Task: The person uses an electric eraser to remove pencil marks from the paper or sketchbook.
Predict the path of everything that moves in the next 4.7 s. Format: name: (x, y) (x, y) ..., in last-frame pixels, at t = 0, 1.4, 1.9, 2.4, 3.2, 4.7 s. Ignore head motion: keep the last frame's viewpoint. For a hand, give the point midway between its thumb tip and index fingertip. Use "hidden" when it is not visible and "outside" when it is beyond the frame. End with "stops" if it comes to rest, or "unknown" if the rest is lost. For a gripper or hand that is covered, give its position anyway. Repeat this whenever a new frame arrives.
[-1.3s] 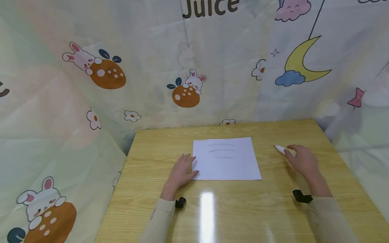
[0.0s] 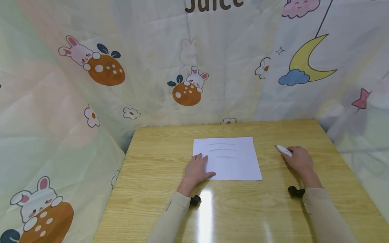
white electric eraser: (284, 151) (278, 144) (271, 144) (260, 144) (252, 146) (244, 146)
right hand: (287, 152) (278, 145) (272, 143) (260, 144) (252, 146) (245, 148)

